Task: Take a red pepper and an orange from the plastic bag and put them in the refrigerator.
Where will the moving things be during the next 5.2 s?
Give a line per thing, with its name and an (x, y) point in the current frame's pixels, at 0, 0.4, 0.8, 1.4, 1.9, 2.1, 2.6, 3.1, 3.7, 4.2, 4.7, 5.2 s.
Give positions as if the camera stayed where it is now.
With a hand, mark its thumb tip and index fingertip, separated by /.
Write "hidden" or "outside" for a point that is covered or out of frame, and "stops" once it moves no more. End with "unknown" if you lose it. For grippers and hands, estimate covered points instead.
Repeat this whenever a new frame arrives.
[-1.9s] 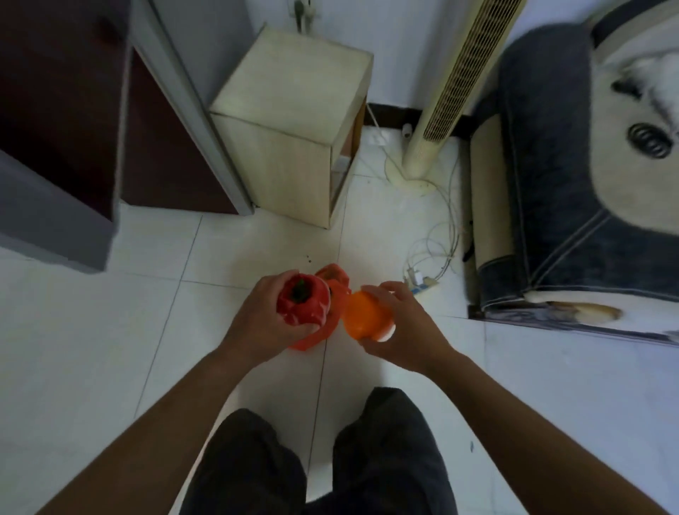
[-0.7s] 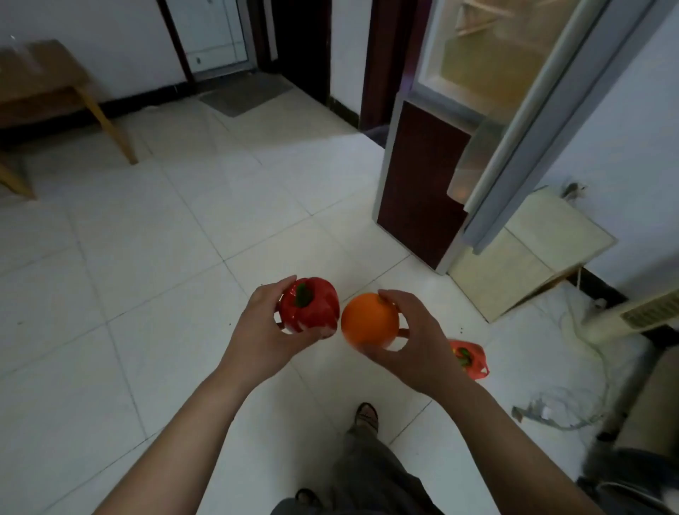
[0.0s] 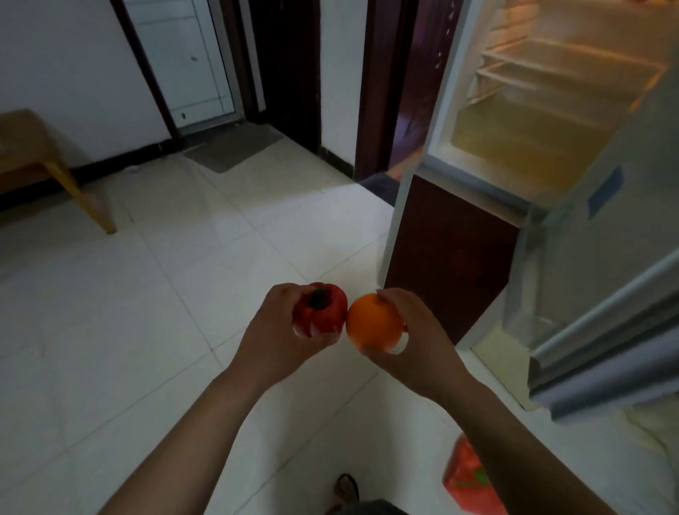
red bell pepper: (320, 310) (360, 195) (412, 123) (526, 38) outside outside outside outside (593, 31) (608, 55) (621, 64) (633, 61)
orange: (375, 323) (396, 201) (435, 117) (557, 33) outside outside outside outside outside outside outside outside
left hand: (342, 338)/(327, 287) (371, 209)/(362, 179) (414, 133)/(419, 106) (528, 50)/(536, 17) outside outside outside outside outside outside outside outside
right hand: (356, 352)/(377, 292) (382, 220)/(403, 181) (420, 138)/(446, 108) (543, 49)/(575, 23) outside outside outside outside (573, 40)/(614, 13) (588, 59)/(631, 39) (598, 67)/(644, 50) (609, 63)/(657, 42)

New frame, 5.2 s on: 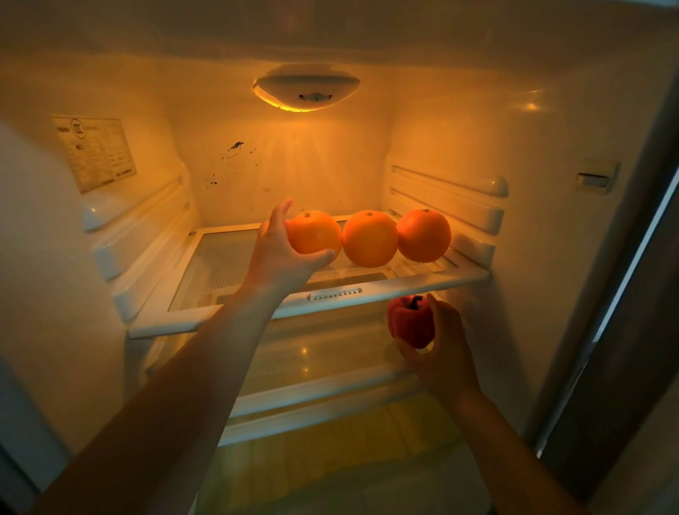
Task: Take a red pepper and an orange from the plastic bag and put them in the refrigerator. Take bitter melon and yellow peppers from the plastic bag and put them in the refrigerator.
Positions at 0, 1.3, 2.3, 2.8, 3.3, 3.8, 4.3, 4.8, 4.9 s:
orange: (314, 237) (316, 234) (323, 265) hidden hidden hidden hidden hidden hidden
left hand: (335, 248)/(290, 196) (329, 239)/(302, 195) outside outside unknown
right hand: (393, 339)/(423, 296) (404, 341)/(428, 300) outside unknown

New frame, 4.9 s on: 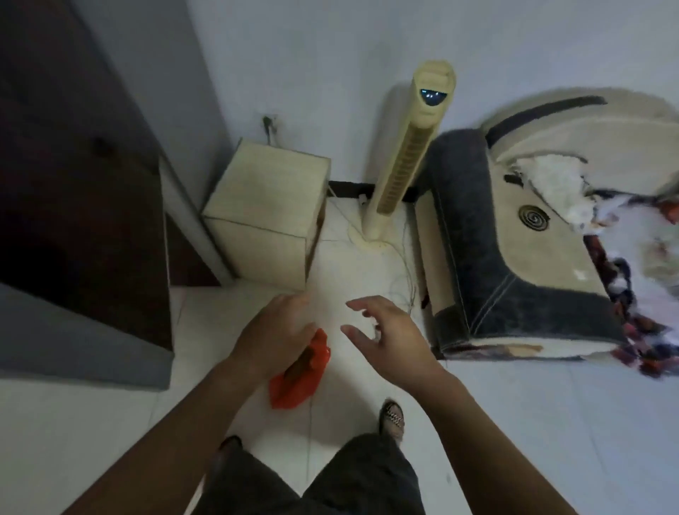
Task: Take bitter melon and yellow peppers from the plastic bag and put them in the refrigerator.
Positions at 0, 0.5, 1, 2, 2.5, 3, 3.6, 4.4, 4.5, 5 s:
red plastic bag: (300, 375) (300, 375) (300, 375) (311, 384) stops
left hand: (315, 320)/(312, 298) (309, 345)/(295, 334) (295, 373)/(288, 363) (292, 397)/(293, 400) (313, 393)/(311, 378) (301, 386)/(284, 375) (304, 377)/(291, 362) (304, 383)/(288, 366) (304, 379)/(288, 361) (296, 377)/(287, 364)
right hand: (343, 326)/(345, 303) (337, 336)/(328, 323) (311, 355)/(306, 342) (307, 358)/(302, 349) (312, 363)/(304, 356) (306, 356)/(302, 349) (306, 349)/(300, 346) (320, 363)/(308, 351) (320, 361)/(308, 349) (312, 361)/(299, 358)

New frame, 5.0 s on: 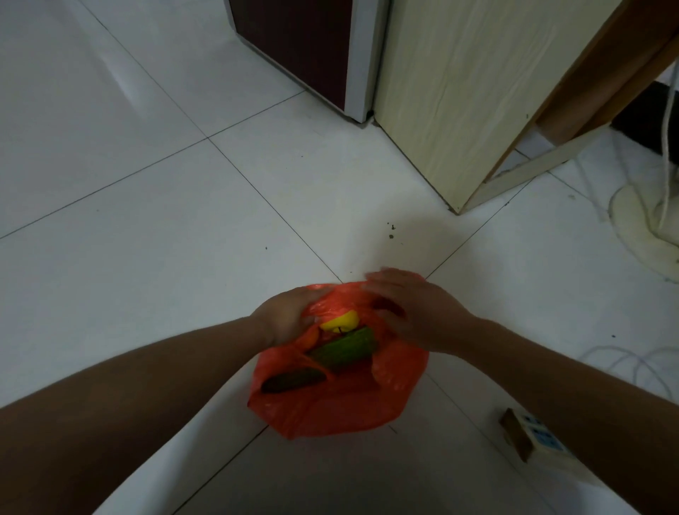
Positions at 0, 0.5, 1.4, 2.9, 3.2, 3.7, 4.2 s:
red plastic bag: (339, 363) (331, 364) (342, 340) (372, 322) (379, 323) (401, 323) (390, 321)
green bitter melon: (337, 351) (320, 365) (313, 351) (324, 322) (346, 321) (348, 324) (368, 307)
left hand: (321, 314)/(330, 277) (264, 372)/(273, 312) (266, 364)/(262, 373) (287, 319)/(300, 327) (289, 317)/(297, 300) (330, 309)/(322, 311) (297, 308)/(300, 309)
right hand: (379, 310)/(360, 280) (330, 362)/(315, 339) (353, 358)/(328, 337) (337, 332)/(321, 300) (357, 328)/(348, 299) (364, 320)/(351, 294) (379, 313)/(371, 280)

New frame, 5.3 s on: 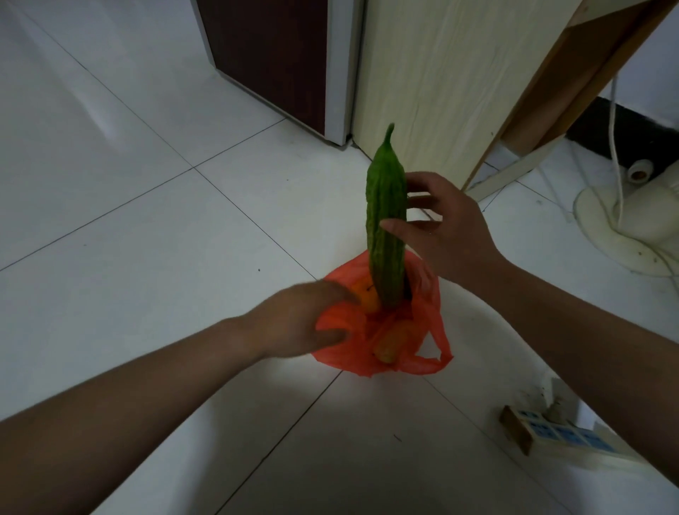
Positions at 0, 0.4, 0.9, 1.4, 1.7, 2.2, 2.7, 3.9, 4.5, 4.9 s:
red plastic bag: (382, 319) (371, 327) (371, 329) (361, 326) (367, 319) (367, 335) (333, 358) stops
green bitter melon: (386, 221) (399, 216) (341, 230) (296, 309) (303, 312) (293, 332) (290, 334) hidden hidden hidden
yellow apple-shaped fruit: (367, 296) (367, 296) (367, 296) (367, 296) (367, 296) (367, 296) (345, 303) hidden hidden hidden
left hand: (349, 332)/(357, 295) (324, 336)/(325, 293) (350, 292)/(340, 255) (311, 334)/(302, 318) (319, 332)/(311, 313) (308, 343)/(297, 324) (306, 344)/(297, 328) unknown
right hand: (382, 218)/(392, 179) (401, 208)/(412, 173) (363, 217)/(370, 179) (369, 321)/(370, 286) (359, 295)/(364, 264) (355, 299)/(355, 269) (340, 324)/(343, 283) unknown

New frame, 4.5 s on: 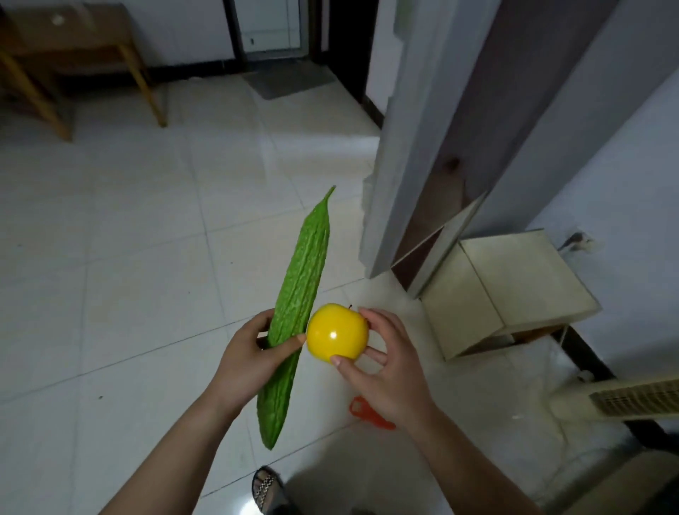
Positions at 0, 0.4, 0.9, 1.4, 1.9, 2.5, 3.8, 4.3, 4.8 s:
green bitter melon: (294, 313) (193, 254) (206, 132) (290, 58) outside outside outside outside outside
yellow apple-shaped fruit: (337, 333) (207, 260) (231, 126) (301, 46) outside outside outside stops
left hand: (304, 333)/(299, 310) (200, 275)/(198, 254) (210, 148)/(209, 133) (294, 53)/(295, 52) outside outside outside outside outside
right hand: (334, 360)/(355, 308) (228, 300)/(250, 252) (239, 167)/(259, 136) (299, 81)/(324, 62) (397, 6)/outside outside outside outside outside

